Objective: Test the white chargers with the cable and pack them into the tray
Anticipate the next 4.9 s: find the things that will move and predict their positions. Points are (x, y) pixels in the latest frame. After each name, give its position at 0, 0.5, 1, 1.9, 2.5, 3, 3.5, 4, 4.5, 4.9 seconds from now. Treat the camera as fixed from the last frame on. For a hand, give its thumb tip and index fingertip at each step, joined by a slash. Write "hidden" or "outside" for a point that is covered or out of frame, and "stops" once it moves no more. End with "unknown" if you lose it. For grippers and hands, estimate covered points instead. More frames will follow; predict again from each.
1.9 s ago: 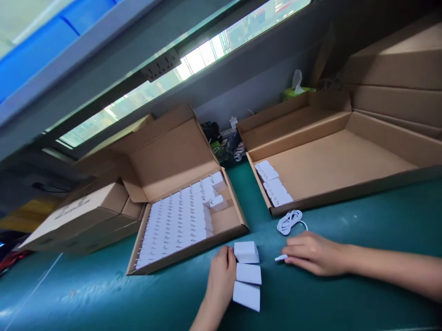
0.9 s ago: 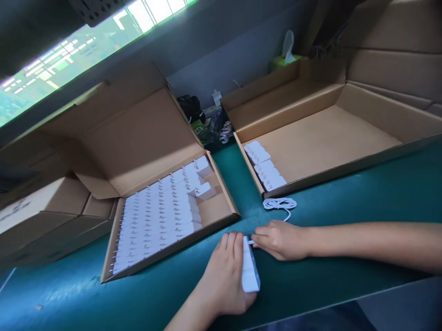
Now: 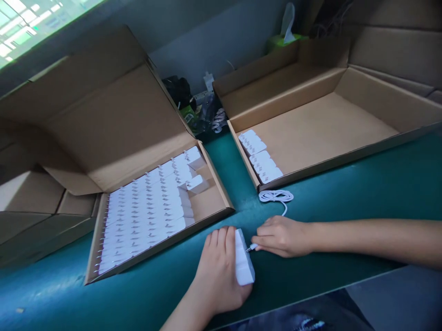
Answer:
coiled white cable: (276, 198) (276, 202) (278, 205) (278, 208) (363, 178) (323, 183) (315, 184) (318, 185) (321, 185) (322, 186)
bunch of three white chargers: (243, 257) (244, 257) (243, 256) (241, 254) (234, 256) (270, 165) (287, 138) (292, 161) (295, 163) (288, 153)
left hand: (247, 274)/(238, 231) (246, 274)/(238, 232) (247, 273)/(239, 230) (247, 271)/(238, 230) (229, 279)/(228, 229) (271, 188)/(267, 134) (301, 142)/(282, 126) (299, 147)/(283, 151) (302, 149)/(293, 147) (199, 175)/(206, 168)
right hand: (258, 248)/(255, 243) (254, 251)/(255, 250) (265, 266)/(263, 261) (269, 265)/(270, 261) (312, 203)/(301, 201) (277, 214)/(273, 213) (273, 214)/(272, 212) (274, 216)/(274, 214) (275, 217)/(275, 218) (277, 217)/(276, 220)

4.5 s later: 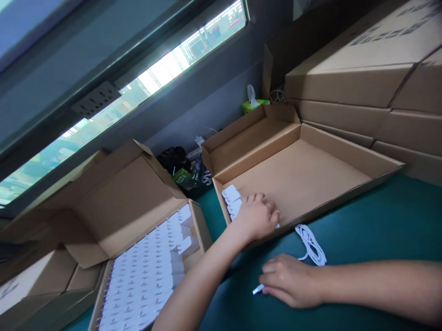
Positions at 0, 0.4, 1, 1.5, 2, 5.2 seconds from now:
coiled white cable: (311, 246) (312, 246) (311, 247) (313, 244) (305, 247) (279, 289)
bunch of three white chargers: (276, 223) (265, 218) stops
bunch of three white chargers: hidden hidden (185, 243) (191, 239) (195, 242) outside
left hand: (275, 212)/(271, 206) (190, 243)/(197, 234) (180, 256)/(183, 229) (194, 249)/(186, 228) (202, 251)/(196, 226) outside
right hand: (266, 290)/(269, 289) (267, 291)/(270, 293) (267, 289)/(270, 293) (270, 288)/(271, 288) (275, 291)/(272, 287) outside

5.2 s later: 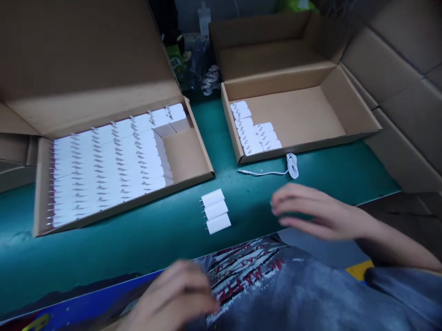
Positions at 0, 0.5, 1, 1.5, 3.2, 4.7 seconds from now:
coiled white cable: (291, 166) (284, 164) (264, 169) (259, 170) (257, 182) (272, 159)
bunch of three white chargers: (216, 211) (220, 210) (213, 211) (213, 211) (213, 212) (286, 152)
left hand: (200, 312)/(210, 283) (216, 222)/(221, 184) (206, 222)/(214, 192) (208, 220)/(216, 190) (211, 222)/(218, 191) (278, 165)/(287, 104)
right hand: (288, 222)/(275, 218) (247, 180)/(243, 181) (222, 196)/(219, 194) (222, 199)/(217, 198) (230, 220)/(226, 219) (232, 190)/(231, 187)

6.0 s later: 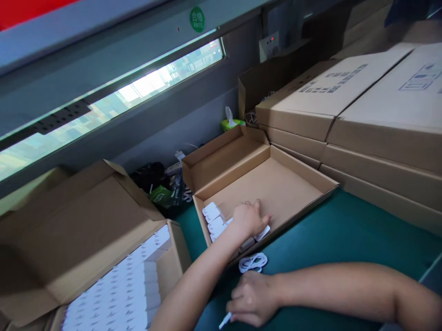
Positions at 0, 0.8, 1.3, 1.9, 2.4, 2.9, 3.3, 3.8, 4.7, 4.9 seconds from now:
coiled white cable: (253, 264) (253, 264) (253, 263) (256, 266) (256, 269) (257, 270) (258, 266) (259, 268) (258, 273) (258, 275)
pair of white chargers: (162, 236) (162, 238) (163, 235) (168, 243) outside outside outside outside outside outside
left hand: (269, 215)/(257, 204) (163, 248)/(160, 232) (166, 244)/(162, 234) (169, 249)/(167, 235) outside outside outside outside outside outside
right hand: (233, 323)/(237, 313) (234, 323)/(237, 314) (235, 322)/(237, 314) (237, 323)/(239, 315) (238, 325)/(235, 316) outside/(236, 323) outside/(239, 320) outside/(239, 328) outside outside

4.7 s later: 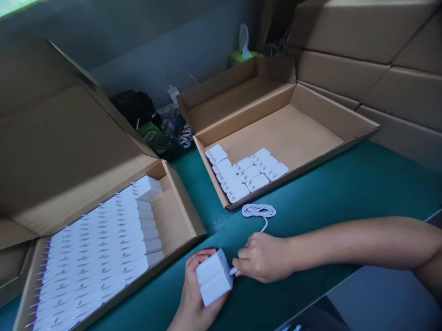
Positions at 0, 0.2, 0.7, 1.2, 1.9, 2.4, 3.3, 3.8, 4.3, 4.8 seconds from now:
coiled white cable: (259, 211) (259, 213) (255, 205) (252, 204) (245, 204) (247, 204) (252, 206) stops
pair of white chargers: (214, 278) (214, 278) (211, 277) hidden hidden hidden (235, 153) stops
pair of white chargers: (147, 188) (147, 188) (147, 188) (147, 188) (147, 188) (147, 188) (147, 187) (150, 190) (214, 264) (225, 260)
right hand: (239, 273)/(243, 265) (237, 276)/(241, 268) (244, 247)/(245, 241) (237, 253)/(241, 244) (244, 245)/(238, 242) (237, 249)/(238, 243) (239, 255)/(242, 248) (238, 254)/(241, 246) (242, 252)/(239, 244) (241, 250)/(241, 242)

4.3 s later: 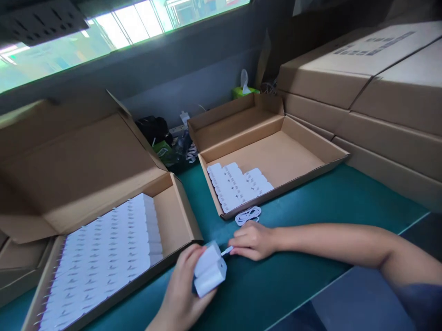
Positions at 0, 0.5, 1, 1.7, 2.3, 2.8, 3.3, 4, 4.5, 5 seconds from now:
pair of white chargers: (209, 268) (220, 268) (221, 268) (221, 268) (221, 267) (213, 269) (244, 205) (265, 187) (275, 179) (275, 179)
left hand: (208, 276)/(203, 250) (226, 278)/(222, 250) (225, 274)/(220, 247) (227, 274)/(219, 250) (225, 270)/(219, 248) (214, 281)/(213, 245) (250, 200)/(249, 159) (298, 165)/(284, 173) (238, 173)/(238, 162) (134, 242)/(122, 255)
right hand: (233, 255)/(232, 250) (232, 255)/(234, 249) (230, 253)/(233, 247) (239, 264)/(242, 259) (236, 266)/(241, 261) (235, 249)/(237, 245) (230, 251)/(234, 248) (227, 255)/(234, 248) (232, 255)/(235, 250) (235, 257)/(237, 252)

